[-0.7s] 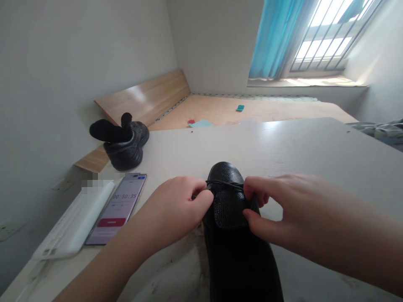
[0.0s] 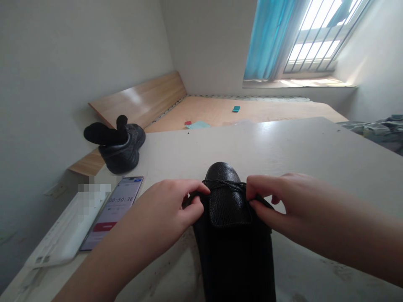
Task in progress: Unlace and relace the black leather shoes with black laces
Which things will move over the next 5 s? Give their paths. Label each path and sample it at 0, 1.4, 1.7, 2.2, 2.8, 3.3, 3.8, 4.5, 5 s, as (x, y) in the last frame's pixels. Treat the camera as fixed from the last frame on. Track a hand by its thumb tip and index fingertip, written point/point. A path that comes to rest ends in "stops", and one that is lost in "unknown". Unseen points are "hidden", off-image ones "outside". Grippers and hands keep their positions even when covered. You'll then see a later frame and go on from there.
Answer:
black shoelace: (225, 185) (224, 185) (224, 185) (224, 186) (238, 185) (233, 184) (228, 185) (230, 187) (231, 189)
left hand: (199, 200)/(209, 202) (211, 171)/(213, 176) (211, 173)/(211, 181) (209, 174)/(213, 176) (212, 182)/(215, 183) (211, 177)/(208, 188) (211, 183)/(218, 188) (213, 177)/(214, 195) (211, 178)/(221, 187)
right hand: (255, 200)/(256, 210) (212, 171)/(210, 174) (207, 174)/(209, 174) (200, 176)/(208, 200) (230, 142)/(259, 187) (218, 157)/(243, 183) (213, 170)/(222, 187) (206, 167)/(223, 182) (209, 162)/(231, 184)

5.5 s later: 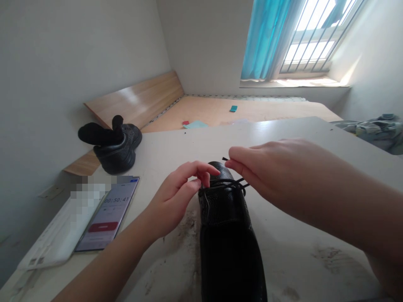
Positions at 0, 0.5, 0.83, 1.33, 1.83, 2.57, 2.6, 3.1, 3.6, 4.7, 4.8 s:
black shoelace: (227, 183) (225, 175) (224, 170) (223, 161) (223, 182) (220, 190) (220, 190) (220, 188) stops
left hand: (199, 180)/(216, 178) (231, 219)/(228, 186) (234, 223)/(228, 187) (220, 186)/(225, 178) (174, 144)/(171, 169) (185, 183)/(164, 201) (189, 188)/(167, 207) (202, 204)/(190, 222) (197, 205)/(181, 223) (204, 201)/(209, 202) (203, 201)/(209, 201)

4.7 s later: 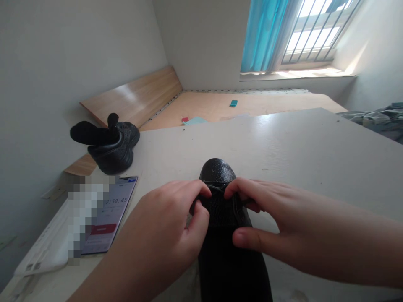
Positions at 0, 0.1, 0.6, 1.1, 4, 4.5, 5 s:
black leather shoe: (228, 232) (227, 231) (228, 233) (237, 241) (234, 238) (237, 238) (239, 247)
left hand: (204, 202)/(210, 202) (202, 202)/(209, 201) (213, 203)/(211, 211) (222, 205)/(231, 207) (215, 190)/(228, 193) (209, 187)/(226, 189) (212, 203)/(230, 195)
right hand: (235, 222)/(226, 205) (243, 223)/(230, 213) (247, 211)/(241, 217) (229, 205)/(237, 214) unknown

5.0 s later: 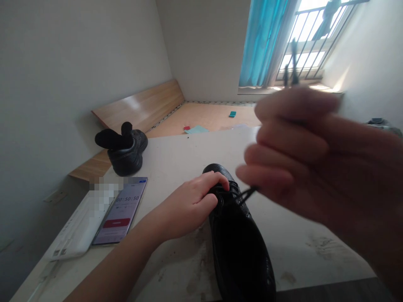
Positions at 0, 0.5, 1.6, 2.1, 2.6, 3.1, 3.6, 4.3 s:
black leather shoe: (238, 235) (238, 231) (233, 225) stops
black shoelace: (241, 195) (223, 164) (217, 173) (218, 175) (213, 171) (224, 184) (224, 188) (228, 192)
left hand: (216, 196)/(230, 190) (229, 187)/(235, 189) (210, 164)/(222, 174) (202, 154)/(212, 164) (200, 158)/(197, 181) (191, 168)/(190, 191) (208, 182)/(212, 186) (214, 190)/(204, 210)
right hand: (253, 101)/(269, 140) (216, 89)/(221, 98) (189, 134)/(204, 148) (223, 187)/(244, 191) (210, 179)/(216, 186) (245, 153)/(254, 165) (232, 189)/(240, 194) (244, 196)/(260, 202)

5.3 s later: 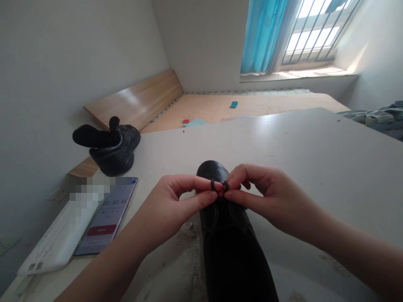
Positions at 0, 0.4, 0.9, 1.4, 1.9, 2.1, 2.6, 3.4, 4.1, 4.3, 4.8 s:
black shoelace: (220, 188) (221, 190) (222, 189) (226, 194) (223, 191) (224, 192) (223, 191) (221, 189) (224, 202) (220, 199) (222, 195)
left hand: (219, 193)/(223, 187) (223, 194)/(211, 197) (220, 186)/(219, 186) (226, 199)/(224, 202) (222, 187)/(220, 193) (222, 186)/(219, 193) (225, 195)/(222, 191) (220, 190)/(218, 189) (221, 204)/(226, 208) (218, 198)/(221, 200) (211, 198)/(216, 195)
right hand: (222, 193)/(229, 197) (221, 194)/(226, 198) (223, 193)/(227, 199) (220, 196)/(227, 196) (225, 192)/(228, 193) (224, 198)/(227, 203) (229, 196)/(230, 199) (229, 193)/(226, 199) (226, 200)/(227, 204) (227, 199)/(230, 203) (225, 197)/(222, 201)

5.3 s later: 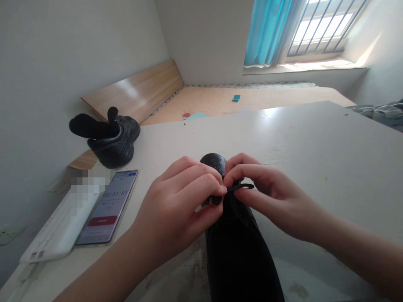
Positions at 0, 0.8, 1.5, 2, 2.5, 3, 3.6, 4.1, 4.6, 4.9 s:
black leather shoe: (235, 229) (235, 229) (235, 229) (235, 229) (235, 229) (235, 229) (235, 229) (235, 229) (250, 220) (325, 143)
black shoelace: (229, 190) (229, 192) (228, 188) (231, 191) (230, 186) (229, 183) (227, 181) (225, 182) (235, 168) (323, 113)
left hand: (217, 193)/(223, 201) (218, 192)/(221, 204) (213, 192)/(210, 199) (220, 210)/(211, 221) (215, 188)/(204, 205) (212, 188)/(191, 204) (208, 182)/(189, 193) (206, 163)/(202, 182) (201, 160)/(199, 174) (203, 163)/(201, 173)
right hand: (234, 188)/(225, 195) (230, 194)/(236, 203) (237, 185)/(243, 189) (234, 178)/(241, 191) (232, 174)/(239, 190) (237, 167)/(235, 179) (239, 167)/(242, 179) (266, 216)/(258, 219) (263, 274)/(286, 286) (345, 161)/(361, 161)

